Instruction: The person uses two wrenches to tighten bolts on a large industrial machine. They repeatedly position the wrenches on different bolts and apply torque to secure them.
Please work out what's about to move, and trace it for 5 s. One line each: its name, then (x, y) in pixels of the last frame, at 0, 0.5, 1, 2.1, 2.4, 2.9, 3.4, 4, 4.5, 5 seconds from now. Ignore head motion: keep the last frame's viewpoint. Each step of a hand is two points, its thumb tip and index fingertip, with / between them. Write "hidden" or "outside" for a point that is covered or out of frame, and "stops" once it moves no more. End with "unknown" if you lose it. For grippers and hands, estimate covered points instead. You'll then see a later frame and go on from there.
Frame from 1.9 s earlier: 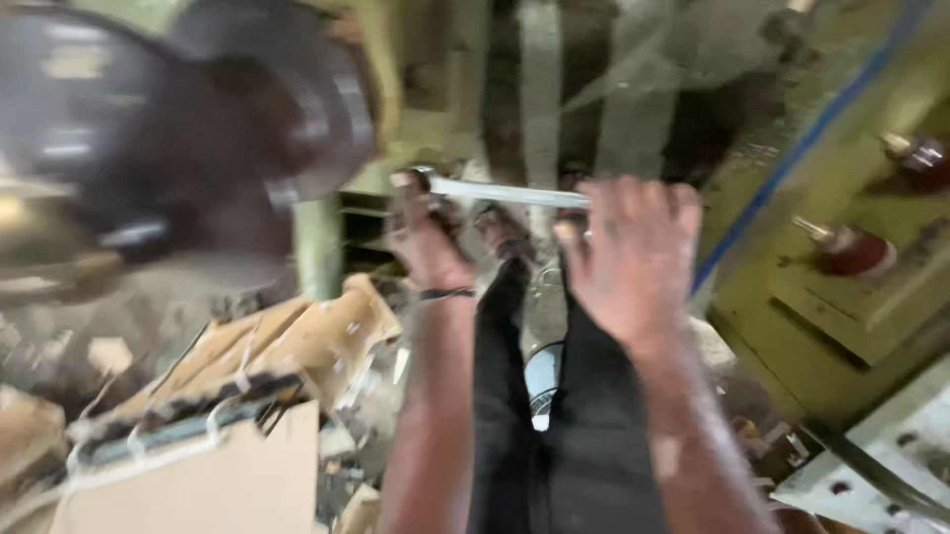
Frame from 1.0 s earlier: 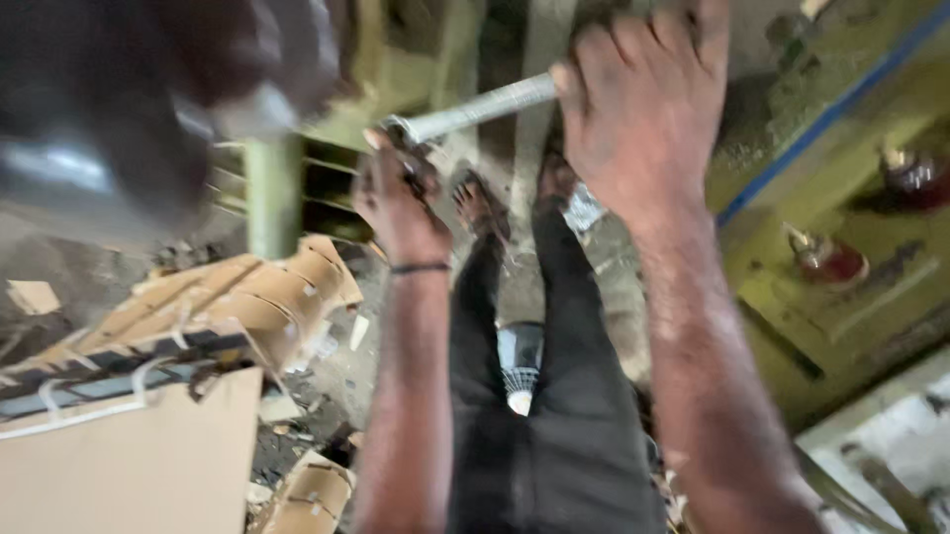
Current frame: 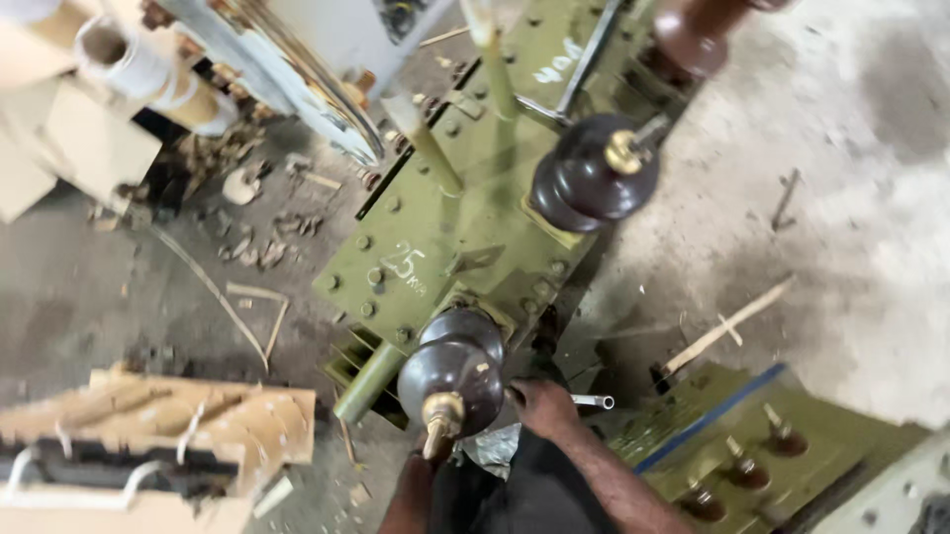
long silver ring wrench: (572, 399) (595, 326) (614, 246) (574, 303) (574, 321) (565, 281) (548, 262) (573, 337) (543, 260) (567, 288)
left hand: (469, 399)/(470, 399) (484, 416)/(478, 403) (519, 344)/(516, 331) (517, 304)/(510, 290) (522, 302)/(518, 292) (521, 308)/(518, 297) stops
right hand: (506, 393)/(511, 387) (565, 335)/(562, 323) (560, 286)/(548, 267) (547, 301)/(558, 305) (558, 317)/(566, 319) (552, 286)/(559, 288) (549, 262)/(558, 266) (558, 323)/(561, 330) (548, 260)/(563, 251) (560, 288)/(574, 296)

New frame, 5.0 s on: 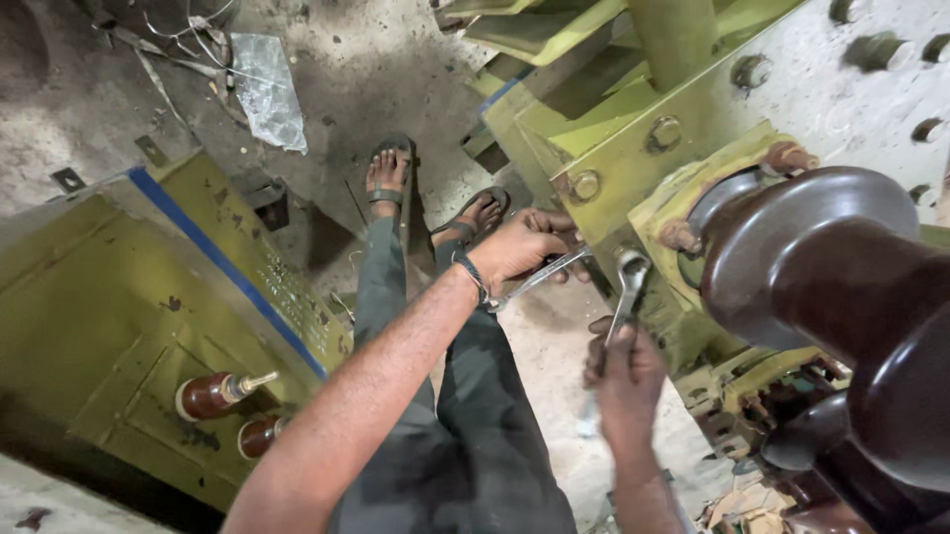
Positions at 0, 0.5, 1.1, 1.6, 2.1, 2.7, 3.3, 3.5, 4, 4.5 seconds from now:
long silver ring wrench: (615, 329) (526, 313) (573, 328) (653, 305) (543, 326) (634, 301) (548, 327) (566, 336) (597, 328) (628, 312)
left hand: (577, 252)/(596, 238) (575, 250)/(592, 239) (574, 248)/(593, 236) (577, 248)/(597, 235) (575, 247)/(593, 234) (574, 246)/(596, 235) (577, 244)/(595, 234) (575, 248)/(592, 237) (604, 248)/(595, 254) (607, 236)/(588, 252)
right hand: (620, 323)/(594, 330) (566, 303)/(541, 301) (596, 306)/(574, 312) (658, 318)/(633, 322) (574, 305)/(556, 302) (644, 314)/(624, 319) (579, 309)/(558, 304) (588, 315)/(564, 311) (608, 312)/(592, 316) (630, 320)/(608, 327)

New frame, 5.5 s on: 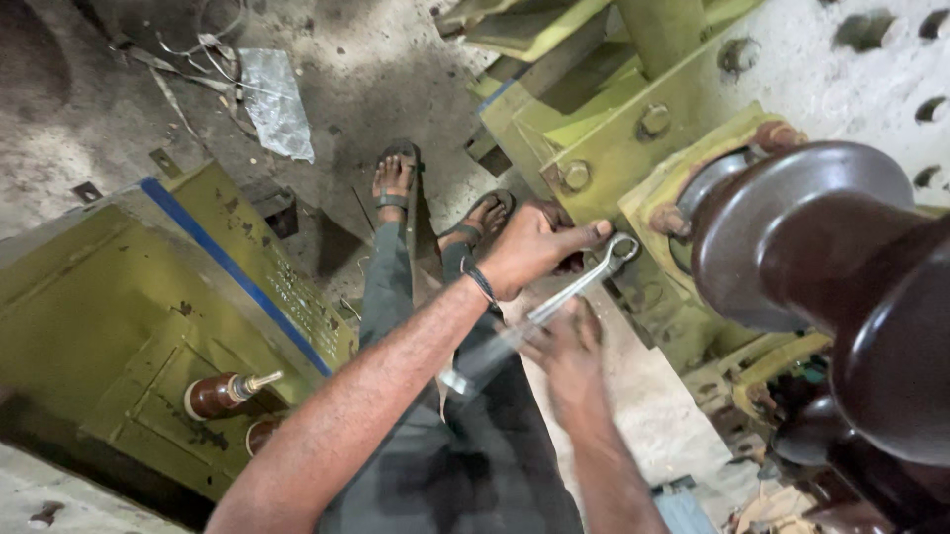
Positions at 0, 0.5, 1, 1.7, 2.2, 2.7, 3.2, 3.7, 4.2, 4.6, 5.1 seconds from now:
long silver ring wrench: (540, 313) (639, 298) (584, 337) (587, 337) (564, 325) (635, 302) (566, 326) (540, 316) (637, 302) (615, 324) (608, 327)
left hand: (609, 225)/(609, 228) (608, 236)/(592, 251) (604, 234)/(594, 242) (604, 237)/(595, 241) (608, 233)/(595, 245) (606, 234)/(594, 246) (604, 235)/(593, 246) (605, 231)/(586, 254) (600, 240)/(586, 250) (573, 254)/(588, 245) (570, 257)/(592, 238)
right hand: (569, 303)/(558, 289) (646, 321)/(631, 324) (597, 328)/(572, 334) (597, 327)/(570, 333) (579, 313)/(559, 319) (643, 325)/(622, 330) (582, 320)/(551, 324) (562, 311)/(551, 302) (643, 320)/(618, 315) (616, 319)/(590, 327) (614, 327)/(589, 332)

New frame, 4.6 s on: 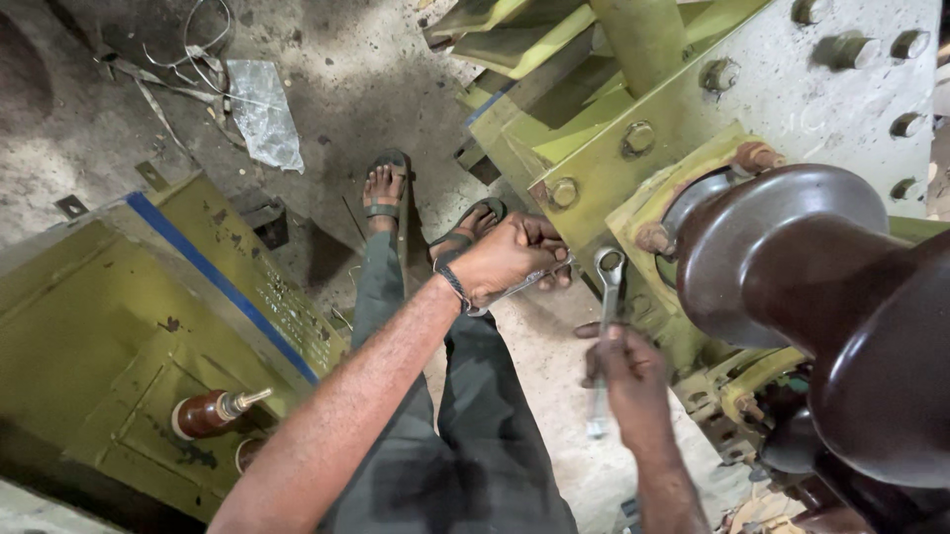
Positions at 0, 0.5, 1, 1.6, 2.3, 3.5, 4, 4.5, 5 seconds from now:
long silver ring wrench: (606, 334) (599, 337) (515, 323) (553, 329) (618, 303) (571, 327) (536, 336) (479, 318) (512, 343)
silver open-end wrench: (521, 285) (522, 281) (525, 282) hidden hidden hidden (465, 279) (466, 276) hidden
left hand: (563, 265)/(578, 255) (560, 267)/(581, 249) (563, 265)/(583, 248) (568, 255)/(585, 251) (608, 246)/(594, 240) (577, 224)/(567, 220) (513, 251)/(526, 255) (513, 234)/(518, 224) (503, 237)/(502, 216)
right hand: (607, 328)/(581, 336) (604, 336)/(580, 341) (543, 322)/(523, 318) (552, 317)/(542, 322) (633, 318)/(611, 342) (576, 361)/(562, 394) (541, 367)/(522, 393) (456, 357)/(428, 373) (512, 368)/(499, 388)

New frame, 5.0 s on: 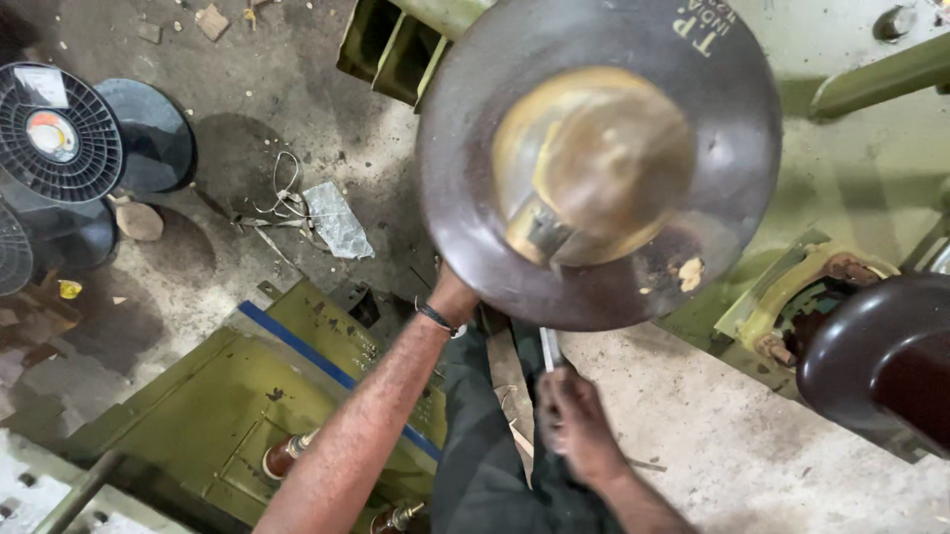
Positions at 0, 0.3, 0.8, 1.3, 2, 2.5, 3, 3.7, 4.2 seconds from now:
long silver ring wrench: (551, 353) (474, 338) (467, 351) (459, 365) (491, 372) (514, 376) (530, 372) (554, 366) hidden
left hand: (506, 251)/(503, 233) (502, 254)/(500, 236) (504, 274)/(506, 264) (497, 242)/(500, 230) (471, 270)/(474, 257) (478, 248)/(481, 234) (451, 301)/(452, 286) (477, 251)/(478, 235) (463, 276)/(464, 259)
right hand: (556, 378)/(550, 403) (470, 366)/(450, 387) (566, 390)/(563, 414) (470, 364)/(445, 395) (512, 379)/(506, 409) (524, 380)/(506, 417) (510, 387)/(503, 417) (566, 363)/(557, 403) (465, 381)/(451, 390)

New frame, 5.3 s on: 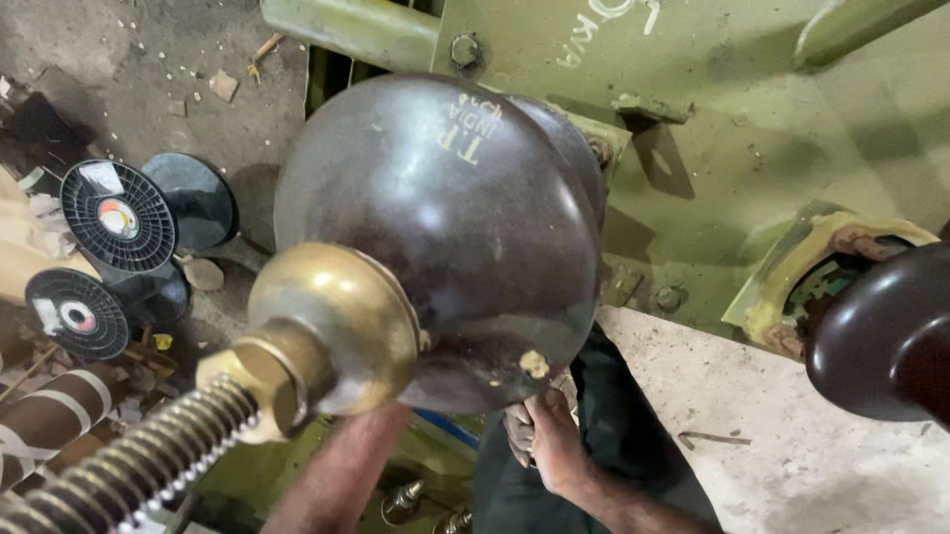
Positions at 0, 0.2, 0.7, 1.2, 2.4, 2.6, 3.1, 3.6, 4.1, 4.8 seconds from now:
long silver ring wrench: hidden hidden hidden (547, 332) (608, 265) (609, 261) (596, 287) (585, 300) (516, 321) (584, 309)
silver open-end wrench: hidden hidden hidden hidden (506, 258) (509, 253) (471, 311) (466, 321) (456, 317) (455, 323)
left hand: (431, 317)/(427, 297) (400, 347)/(395, 326) (426, 331)/(424, 309) (475, 263)/(479, 246) (503, 275)/(500, 287) (524, 247)/(516, 264) (516, 205)/(509, 243) (516, 212)/(513, 255) (503, 226)/(502, 244) (506, 248)/(504, 248)
right hand: (526, 391)/(531, 423) (524, 397)/(530, 419) (480, 381)/(469, 410) (570, 358)/(567, 398) (651, 309)/(657, 351) (649, 304)/(654, 340) (632, 306)/(655, 348) (588, 385)/(627, 373) (483, 384)/(498, 384) (613, 332)/(616, 369)

